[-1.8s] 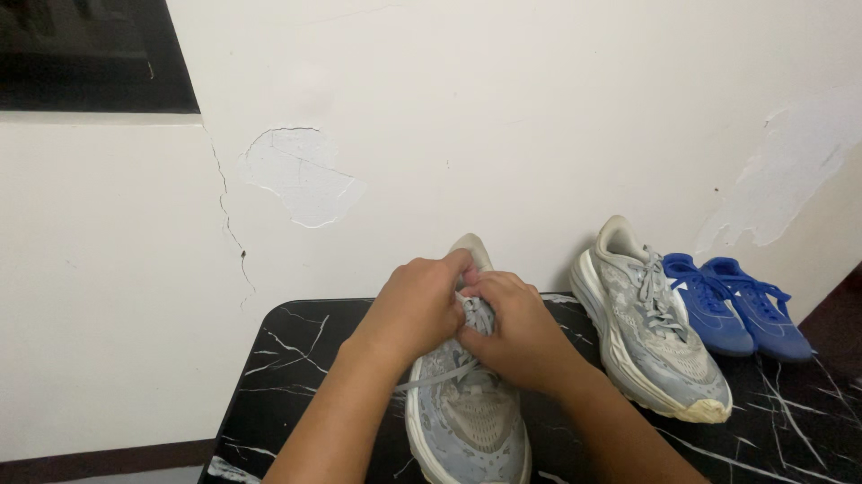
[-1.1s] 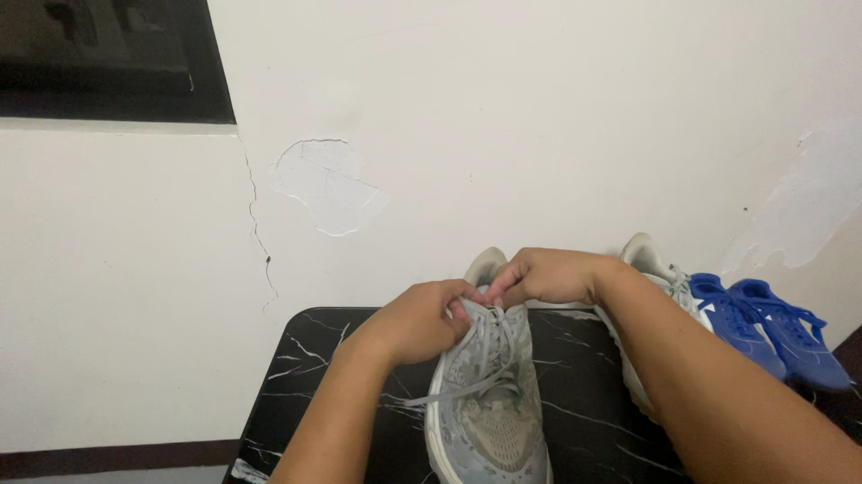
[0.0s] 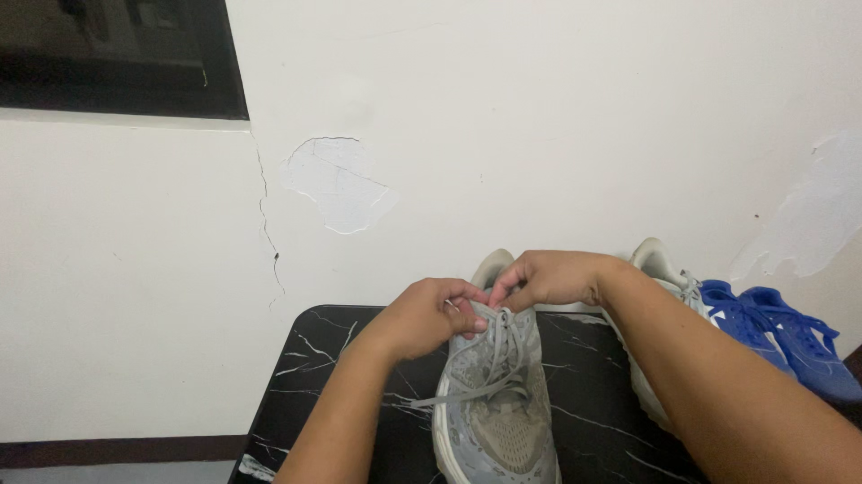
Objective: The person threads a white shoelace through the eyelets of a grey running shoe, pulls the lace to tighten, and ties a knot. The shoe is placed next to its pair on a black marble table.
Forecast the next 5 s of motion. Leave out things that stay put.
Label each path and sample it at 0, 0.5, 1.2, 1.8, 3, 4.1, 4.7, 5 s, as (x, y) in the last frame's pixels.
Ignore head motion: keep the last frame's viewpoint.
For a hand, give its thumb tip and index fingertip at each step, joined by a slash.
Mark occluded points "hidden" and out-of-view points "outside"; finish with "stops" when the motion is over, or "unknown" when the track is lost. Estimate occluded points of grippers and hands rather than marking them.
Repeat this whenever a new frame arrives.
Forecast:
grey running shoe: (494, 382) (495, 379) (502, 382) (517, 382) (510, 384) (519, 389) (511, 388) (511, 390)
white shoelace: (497, 337) (495, 333) (508, 333) (520, 324) (502, 316) (555, 356) (537, 336) (535, 334)
left hand: (486, 325)/(489, 306) (480, 315)/(482, 308) (483, 312)/(487, 310) (493, 318)/(499, 308) (477, 330)/(467, 320) (515, 340)/(528, 328) (520, 359)/(533, 292) (523, 337)/(517, 300)
right hand: (505, 312)/(494, 313) (539, 251)/(551, 248) (516, 285)/(513, 289) (542, 225)/(546, 221) (534, 284)/(520, 285) (614, 343)/(605, 325) (554, 323)/(562, 308) (545, 326)/(556, 311)

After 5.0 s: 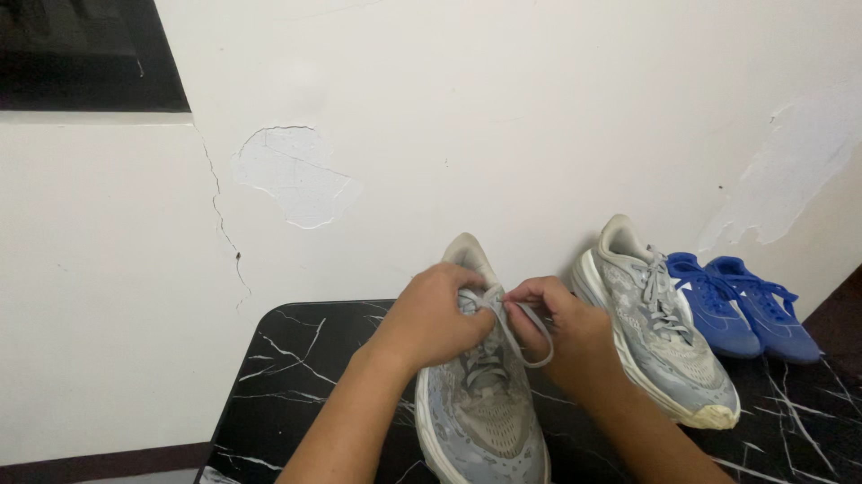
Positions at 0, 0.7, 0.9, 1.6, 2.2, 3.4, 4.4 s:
white shoelace: (500, 316) (494, 317) (497, 321) (482, 305) (474, 302) stops
left hand: (487, 320)/(481, 284) (474, 283)/(478, 301) (470, 303)/(466, 308) (422, 223)/(410, 221) (433, 236)/(430, 230) (441, 283)/(447, 280) (453, 297)/(451, 298)
right hand: (509, 308)/(519, 292) (506, 324)/(495, 274) (501, 334)/(486, 295) (504, 327)/(498, 299) (503, 329)/(490, 292) (481, 321)/(487, 300) (502, 319)/(499, 301)

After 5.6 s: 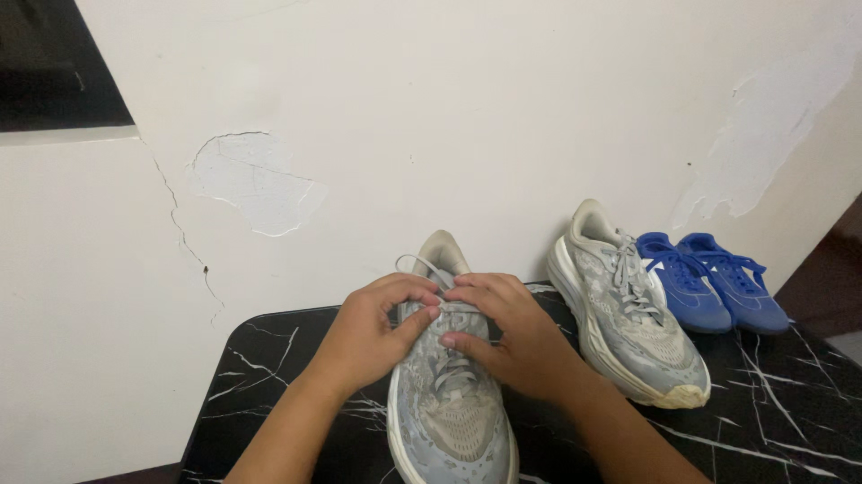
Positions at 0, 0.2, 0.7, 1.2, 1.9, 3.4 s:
grey running shoe: (451, 368) (452, 364) (451, 344) (510, 289) (521, 291) (540, 339)
grey running shoe: (628, 308) (628, 308) (628, 308) (593, 280) (610, 281) (645, 341)
left hand: (436, 313)/(436, 307) (438, 306)/(436, 285) (492, 399)/(408, 323) (539, 314)/(469, 262) (533, 300)/(472, 258) (495, 312)/(502, 276)
right hand: (448, 346)/(451, 296) (445, 341)/(457, 267) (538, 314)/(570, 251) (577, 351)/(621, 265) (578, 309)/(625, 246) outside/(858, 326)

